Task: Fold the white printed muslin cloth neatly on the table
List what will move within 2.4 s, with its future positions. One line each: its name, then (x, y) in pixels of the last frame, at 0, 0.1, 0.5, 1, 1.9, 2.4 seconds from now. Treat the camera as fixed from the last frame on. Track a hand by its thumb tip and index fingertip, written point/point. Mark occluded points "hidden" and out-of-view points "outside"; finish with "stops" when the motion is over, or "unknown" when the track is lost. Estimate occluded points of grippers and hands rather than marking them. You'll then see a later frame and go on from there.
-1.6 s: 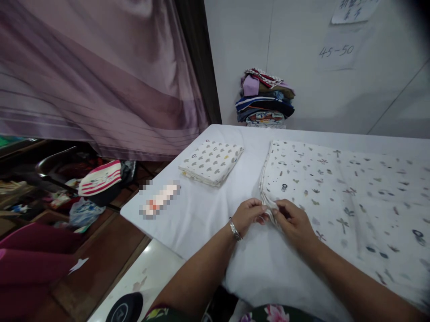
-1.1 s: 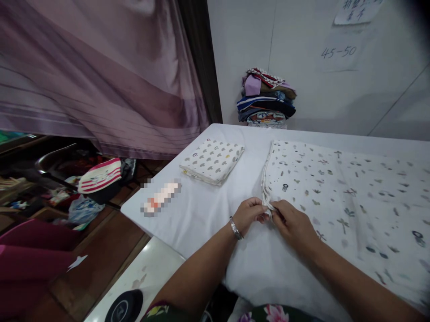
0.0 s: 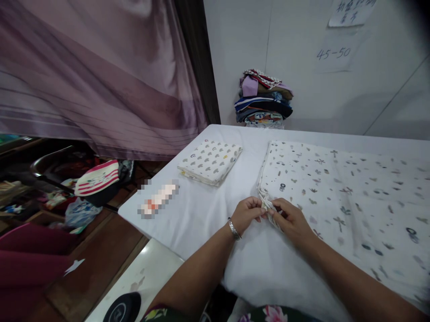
large white printed muslin cloth: (354, 204) (354, 204) (354, 203) (354, 203) (352, 201) (344, 192)
left hand: (268, 211)/(264, 209) (267, 209)/(264, 209) (266, 209)/(262, 208) (266, 207)/(261, 208) (262, 208)/(256, 209) (248, 210)/(244, 211)
right hand: (271, 210)/(269, 211) (273, 209)/(269, 210) (273, 214)/(268, 209) (272, 212)/(268, 212) (269, 217)/(260, 212) (286, 193)/(283, 199)

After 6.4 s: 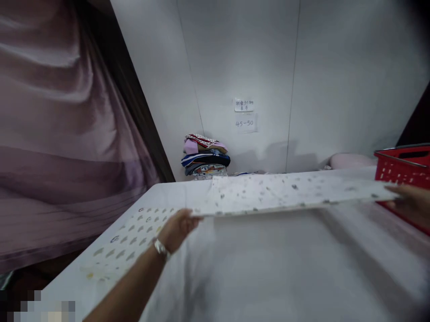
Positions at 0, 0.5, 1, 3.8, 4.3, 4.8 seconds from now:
large white printed muslin cloth: (282, 194) (295, 225) (294, 239) (257, 206) (262, 235) (265, 235)
left hand: (195, 213)/(196, 212) (204, 275)/(203, 277) (213, 280)/(211, 292) (203, 213)/(206, 210) (190, 281)/(195, 277) (202, 288)/(206, 278)

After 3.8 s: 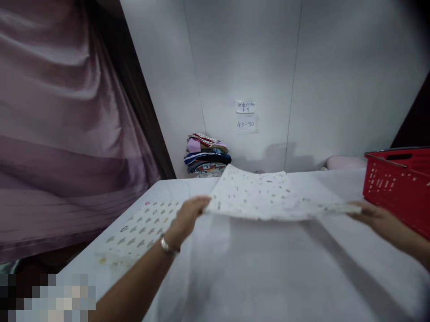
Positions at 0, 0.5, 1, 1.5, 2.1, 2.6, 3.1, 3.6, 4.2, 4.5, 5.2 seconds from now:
large white printed muslin cloth: (259, 197) (263, 224) (265, 224) stops
left hand: (211, 201)/(213, 199) (198, 262)/(202, 259) (208, 269)/(211, 261) (280, 280)/(280, 278) (280, 276)/(279, 282) (280, 279)/(281, 282) (279, 274)/(278, 280) (283, 283)/(280, 282) (279, 274)/(277, 275) (281, 277)/(282, 279) (294, 283)/(299, 289)
right hand: (347, 211)/(340, 208) (352, 282)/(337, 266) (360, 293)/(341, 273) (315, 283)/(308, 282) (310, 283)/(304, 284) (311, 287)/(301, 282) (312, 282)/(302, 278) (313, 289)/(304, 284) (312, 279)/(305, 278) stops

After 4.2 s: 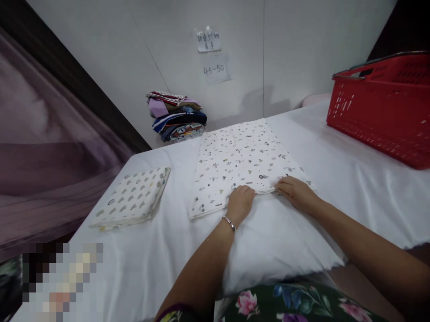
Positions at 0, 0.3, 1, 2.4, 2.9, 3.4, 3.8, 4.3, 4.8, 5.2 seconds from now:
left hand: (255, 194)/(254, 196) (256, 196)/(257, 197) (265, 196)/(269, 198) (267, 199)/(269, 201) stops
right hand: (278, 189)/(274, 191) (278, 189)/(275, 191) (279, 189)/(274, 191) (283, 194)/(277, 194) (278, 197)/(274, 197) (303, 184)/(298, 179) (312, 181)/(322, 189) (306, 186)/(319, 188) (302, 183)/(316, 187) (304, 187)/(315, 190)

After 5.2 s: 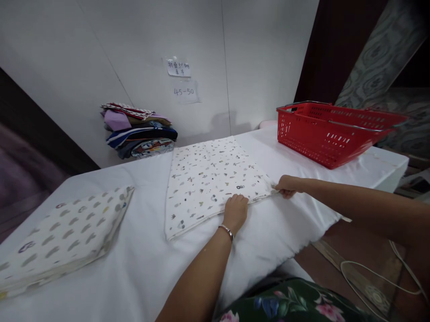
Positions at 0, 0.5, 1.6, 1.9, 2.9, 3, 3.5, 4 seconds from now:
large white printed muslin cloth: (212, 178) (211, 178) (213, 179) (214, 178) (221, 177) (221, 177) (223, 177) (225, 176)
left hand: (245, 205)/(247, 204) (244, 205)/(247, 206) (246, 205)/(248, 206) (245, 206)/(247, 205) (240, 207)/(240, 205) (237, 207)/(238, 206) (232, 207)/(236, 205) (233, 209)/(233, 211)
right hand: (271, 190)/(279, 191) (270, 192)/(277, 191) (279, 185)/(281, 183) (282, 188)/(281, 184) (252, 203)/(247, 203) (253, 203)/(248, 203) (244, 204)/(240, 204) (244, 204)/(240, 204)

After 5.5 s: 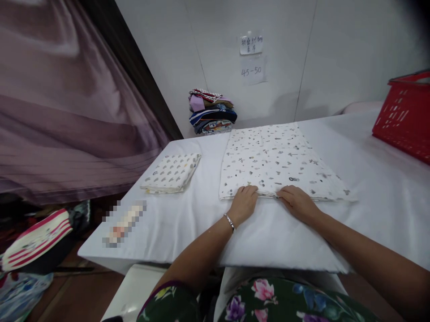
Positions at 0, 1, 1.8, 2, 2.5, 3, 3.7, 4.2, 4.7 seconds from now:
left hand: (254, 197)/(257, 198) (256, 198)/(256, 200) (256, 196)/(258, 198) (256, 197)/(258, 199) (257, 197)/(257, 198) (257, 198)/(257, 200) (240, 199)/(242, 197) (234, 198)/(236, 196) (233, 196)/(236, 195)
right hand: (281, 197)/(275, 196) (268, 198)/(264, 196) (270, 196)/(266, 195) (271, 195)/(267, 196) (270, 197)/(267, 198) (270, 199)/(267, 198) (255, 198)/(254, 199) (250, 197)/(248, 197) (251, 195)/(249, 198)

